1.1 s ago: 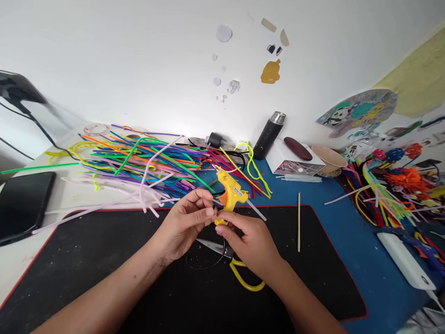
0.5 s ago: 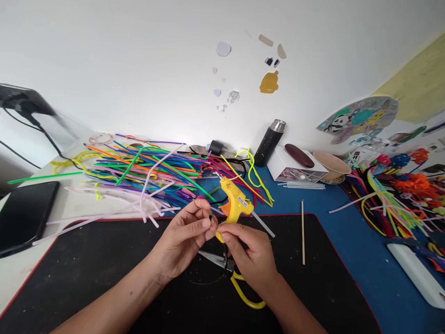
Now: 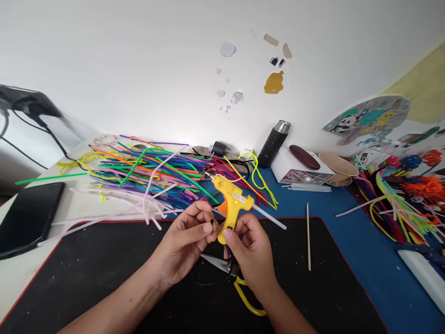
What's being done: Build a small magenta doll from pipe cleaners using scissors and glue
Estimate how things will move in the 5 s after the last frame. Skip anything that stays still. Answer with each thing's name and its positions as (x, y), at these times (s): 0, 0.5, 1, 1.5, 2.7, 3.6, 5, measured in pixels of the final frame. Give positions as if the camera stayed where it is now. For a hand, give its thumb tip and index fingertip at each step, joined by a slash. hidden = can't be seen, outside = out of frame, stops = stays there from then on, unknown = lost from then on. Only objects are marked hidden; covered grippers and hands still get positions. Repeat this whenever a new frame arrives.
yellow hot glue gun: (233, 199) (230, 199) (234, 190) (237, 206) (236, 210) stops
small dark pipe cleaner piece: (212, 223) (214, 221) (202, 205) (192, 197) (195, 198) stops
left hand: (213, 226)/(210, 212) (215, 225)/(212, 209) (199, 206)/(196, 197) (192, 196)/(185, 188) (196, 199)/(187, 188) stops
right hand: (222, 228)/(236, 237) (219, 222)/(216, 212) (222, 205)/(218, 203) (231, 211)/(218, 216) (224, 215)/(233, 245) (223, 217)/(233, 248) (223, 216)/(235, 249)

